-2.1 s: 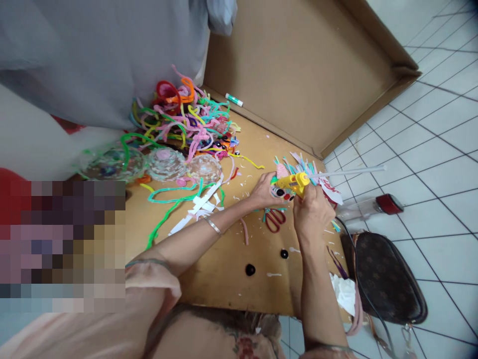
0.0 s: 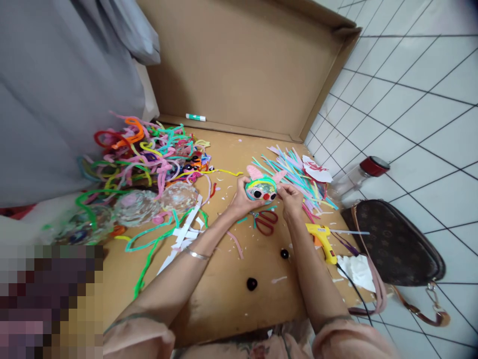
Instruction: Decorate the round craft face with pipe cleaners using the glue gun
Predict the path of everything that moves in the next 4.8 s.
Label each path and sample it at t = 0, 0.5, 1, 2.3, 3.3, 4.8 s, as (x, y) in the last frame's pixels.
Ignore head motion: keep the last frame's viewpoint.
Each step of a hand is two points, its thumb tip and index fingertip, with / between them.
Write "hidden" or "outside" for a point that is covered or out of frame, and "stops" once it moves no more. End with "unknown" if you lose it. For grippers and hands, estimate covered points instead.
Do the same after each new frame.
left hand: (267, 202)/(250, 182) (254, 186)/(249, 187) (253, 184)/(250, 191) (255, 188)/(247, 192) unknown

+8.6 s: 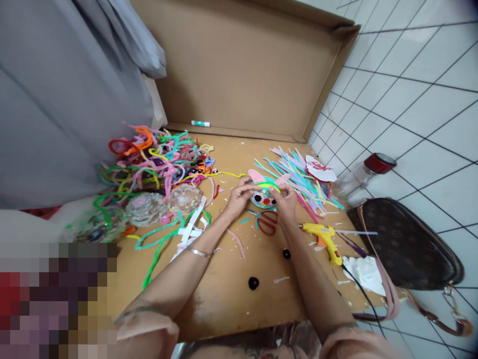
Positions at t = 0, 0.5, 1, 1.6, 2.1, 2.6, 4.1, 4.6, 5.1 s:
left hand: (256, 191)/(257, 192) (255, 192)/(261, 189) (250, 193)/(254, 187) (248, 191)/(251, 185) (247, 191)/(249, 184) (248, 191)/(250, 185) (255, 193)/(252, 183) (258, 192)/(261, 193) (257, 192)/(264, 194)
right hand: (271, 187)/(280, 189) (269, 186)/(278, 188) (272, 187)/(278, 188) (276, 189)/(278, 189) (279, 186)/(276, 189) (282, 187)/(278, 192) (275, 188)/(282, 195) stops

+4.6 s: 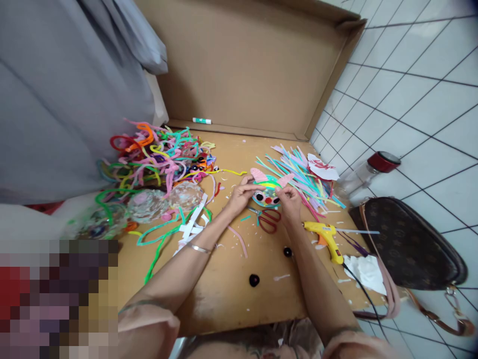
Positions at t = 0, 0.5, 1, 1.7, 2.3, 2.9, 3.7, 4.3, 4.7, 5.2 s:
right hand: (276, 187)/(283, 193) (276, 186)/(283, 193) (272, 187)/(283, 193) (273, 187)/(283, 193) (273, 187)/(283, 193) (273, 187)/(283, 193) (276, 186)/(283, 193) (278, 186)/(282, 193) (286, 187)/(284, 193) (292, 184)/(283, 192)

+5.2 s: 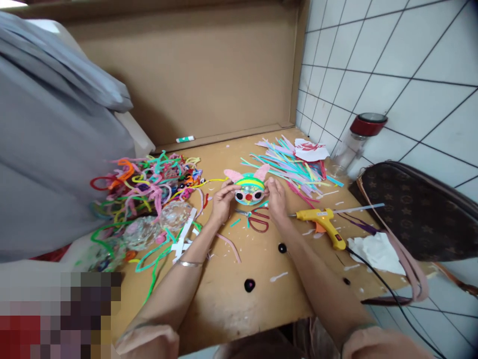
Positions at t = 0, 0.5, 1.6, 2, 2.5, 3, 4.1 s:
right hand: (270, 177)/(266, 187) (259, 182)/(264, 186) (259, 185)/(266, 185) stops

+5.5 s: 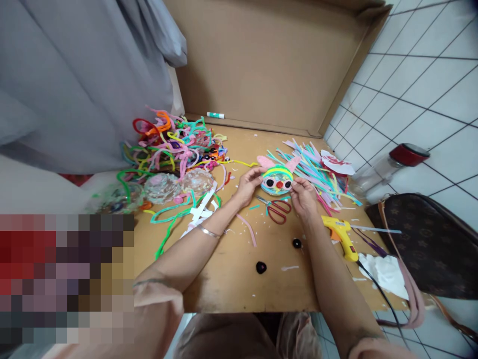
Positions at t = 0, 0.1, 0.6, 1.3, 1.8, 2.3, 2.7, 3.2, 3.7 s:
left hand: (266, 179)/(265, 173) (266, 178)/(265, 172) (265, 181)/(262, 174) (265, 182)/(255, 179) (266, 183)/(267, 176) (265, 183)/(271, 179) (270, 181)/(274, 179) (267, 182)/(270, 176) (267, 180)/(266, 177)
right hand: (291, 183)/(297, 182) (291, 183)/(297, 182) (290, 183)/(296, 182) (290, 184)/(295, 182) (295, 183)/(287, 173) (291, 187)/(278, 175) (288, 188)/(275, 174) (292, 187)/(281, 171) (294, 188)/(285, 172)

